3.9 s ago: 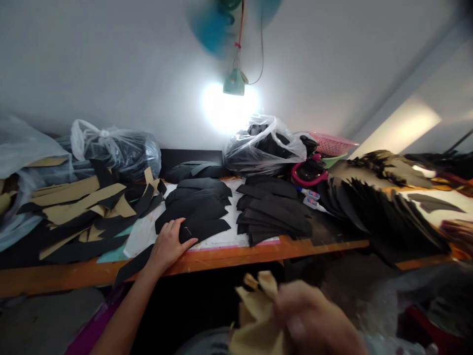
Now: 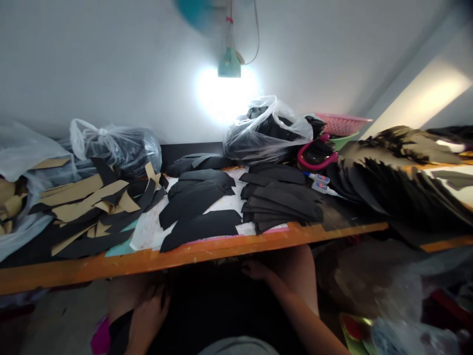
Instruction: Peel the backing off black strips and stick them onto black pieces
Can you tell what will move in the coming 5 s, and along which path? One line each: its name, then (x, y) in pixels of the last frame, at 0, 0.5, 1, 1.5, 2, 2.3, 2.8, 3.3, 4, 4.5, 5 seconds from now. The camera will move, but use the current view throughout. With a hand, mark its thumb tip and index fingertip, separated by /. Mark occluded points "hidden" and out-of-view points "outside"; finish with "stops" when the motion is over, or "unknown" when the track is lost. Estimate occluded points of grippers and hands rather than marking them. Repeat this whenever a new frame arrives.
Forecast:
black adhesive strip: hidden (170, 309) (208, 296) (205, 296) (208, 304) (192, 278) (214, 283) (204, 290) (199, 229) stops
tan backing paper: hidden hidden hidden hidden (227, 278) (237, 287) hidden hidden hidden hidden hidden
left hand: (166, 291)/(166, 284) (197, 293)/(203, 282) (203, 289)/(216, 278) (177, 277)/(177, 277) (198, 280)/(204, 277) (150, 266)/(142, 261) (207, 284)/(222, 263) (204, 282)/(196, 249) (166, 240)/(165, 237) (168, 241)/(157, 229) (172, 239)/(163, 233)
right hand: (236, 269)/(235, 264) (212, 294)/(211, 293) (219, 293)/(221, 294) (240, 265)/(242, 272) (236, 274)/(238, 280) (256, 262)/(258, 273) (223, 281)/(219, 261) (218, 272)/(214, 277) (226, 224)/(227, 206) (228, 225)/(226, 208) (228, 224)/(229, 218)

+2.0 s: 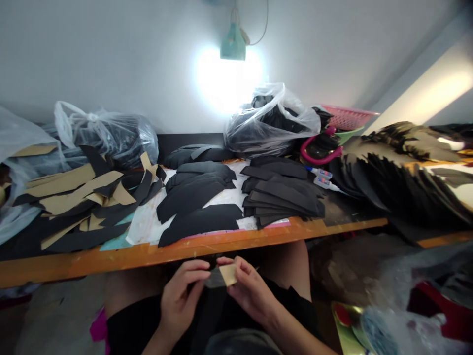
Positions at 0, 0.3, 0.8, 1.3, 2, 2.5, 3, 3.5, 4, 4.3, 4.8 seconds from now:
black adhesive strip: (210, 301) (192, 273) (215, 279) (205, 286) (199, 223) (198, 223) (200, 224) (204, 232) (204, 233) (258, 201) hidden
curved black piece: (201, 219) (201, 219) (201, 219) (201, 219) (201, 219) (201, 219) (201, 219) (206, 229) (207, 231) (260, 197) (284, 192)
black adhesive strip: hidden hidden hidden hidden hidden hidden hidden hidden hidden (112, 231) (157, 244)
tan backing paper: (228, 274) (238, 281) hidden hidden hidden hidden hidden hidden hidden hidden hidden
left hand: (199, 276)/(205, 273) (148, 262)/(139, 257) (208, 279)/(224, 260) (205, 278)/(197, 244) (165, 235)/(164, 232) (167, 235)/(155, 223) (171, 234)/(162, 227) (171, 246)/(165, 232) (175, 257)/(174, 233) (115, 232)/(122, 219) (174, 247)/(187, 234)
right hand: (238, 271)/(240, 276) (257, 257)/(259, 268) (224, 277)/(220, 257) (220, 269)/(216, 274) (228, 219)/(229, 200) (229, 220)/(228, 203) (229, 219)/(230, 213) (235, 225)/(229, 217) (232, 235)/(224, 213) (282, 203)/(288, 184) (214, 243)/(208, 242)

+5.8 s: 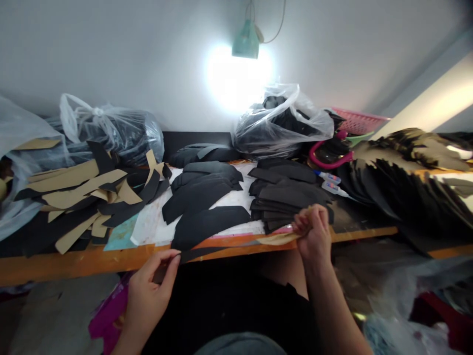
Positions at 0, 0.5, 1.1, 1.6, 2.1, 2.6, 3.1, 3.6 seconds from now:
black adhesive strip: (225, 248) (214, 237) (214, 225) stops
bunch of tan backing papers: (279, 238) (253, 228) (259, 254) (261, 254) (265, 259) (272, 260) hidden hidden
left hand: (175, 258)/(174, 253) (178, 252)/(175, 248) (184, 244)/(178, 247) (184, 242)/(180, 246) (192, 243)/(179, 245) (186, 245)/(171, 251) (204, 258)/(203, 233) (191, 245)/(193, 233)
right hand: (311, 208)/(311, 215) (248, 236)/(246, 228) (239, 216)/(252, 224) (236, 215)/(248, 222) (237, 217)/(243, 221) (236, 220)/(242, 211) (234, 225)/(232, 214) (235, 225)/(231, 211)

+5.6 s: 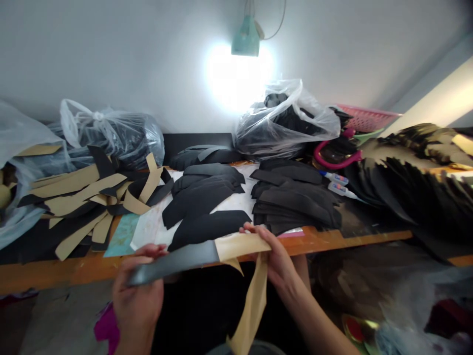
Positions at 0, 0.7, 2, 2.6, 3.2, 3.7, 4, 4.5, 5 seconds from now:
black adhesive strip: (188, 257) (205, 287) (209, 231) (209, 234) (244, 211) hidden hidden hidden hidden
curved black piece: (210, 225) (210, 225) (210, 225) (210, 225) (245, 207) (295, 198) stops
black adhesive strip: hidden hidden hidden hidden hidden (149, 192) (190, 254) (188, 258) (226, 293)
bunch of tan backing papers: (253, 286) (257, 271) (248, 264) (251, 276) (287, 251) (301, 266) (247, 289) (246, 294) (241, 314)
left hand: (158, 260)/(154, 262) (206, 266)/(216, 245) (177, 247)/(174, 245) (214, 258)/(211, 233) (151, 234)/(152, 225) (154, 202)/(157, 191) (198, 264)/(216, 250) (207, 271)/(222, 255) (213, 279)/(230, 273)
right hand: (257, 228)/(253, 238) (227, 249)/(234, 255) (233, 223)/(239, 227) (222, 231)/(224, 227) (274, 210)/(278, 207) (289, 219)/(289, 215) (230, 245)/(232, 250) (227, 249)/(234, 257) (217, 295)/(241, 278)

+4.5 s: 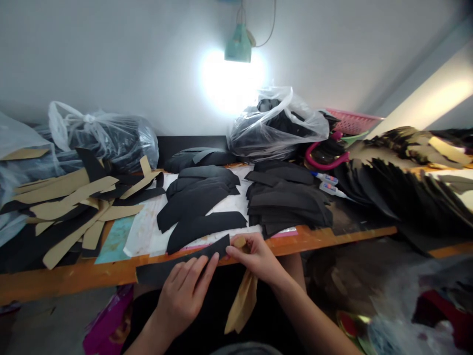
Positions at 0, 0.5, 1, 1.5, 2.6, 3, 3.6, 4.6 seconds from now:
black adhesive strip: (185, 260) (223, 294) (221, 259) (209, 238) (207, 226) (206, 227) (215, 233) (218, 238)
curved black piece: (205, 226) (205, 226) (205, 226) (205, 226) (205, 226) (205, 226) (205, 226) (216, 233)
bunch of tan backing papers: (243, 294) (238, 314) (271, 263) (257, 252) (253, 253) (250, 254) (251, 259) (253, 265)
left hand: (203, 273)/(219, 257) (210, 281)/(227, 274) (169, 263)/(169, 259) (174, 257)/(171, 252) (178, 236)/(175, 240) (185, 233)/(172, 221) (213, 258)/(216, 233) (190, 269)/(198, 248)
right hand: (224, 250)/(231, 258) (214, 296)/(238, 279) (288, 213)/(288, 223) (240, 248)/(247, 251) (232, 219)/(238, 222) (231, 221)/(235, 218) (239, 230)/(245, 230) (248, 236)/(248, 222)

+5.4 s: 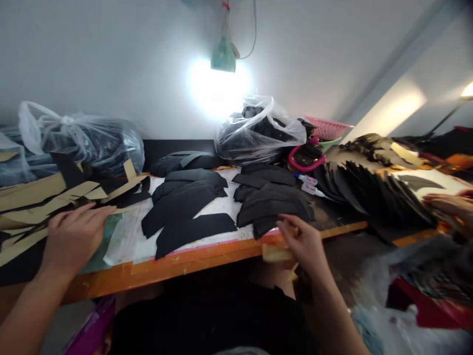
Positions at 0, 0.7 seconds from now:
bunch of tan backing papers: (278, 252) (235, 299)
right hand: (277, 223)/(276, 217) (207, 276)/(220, 273)

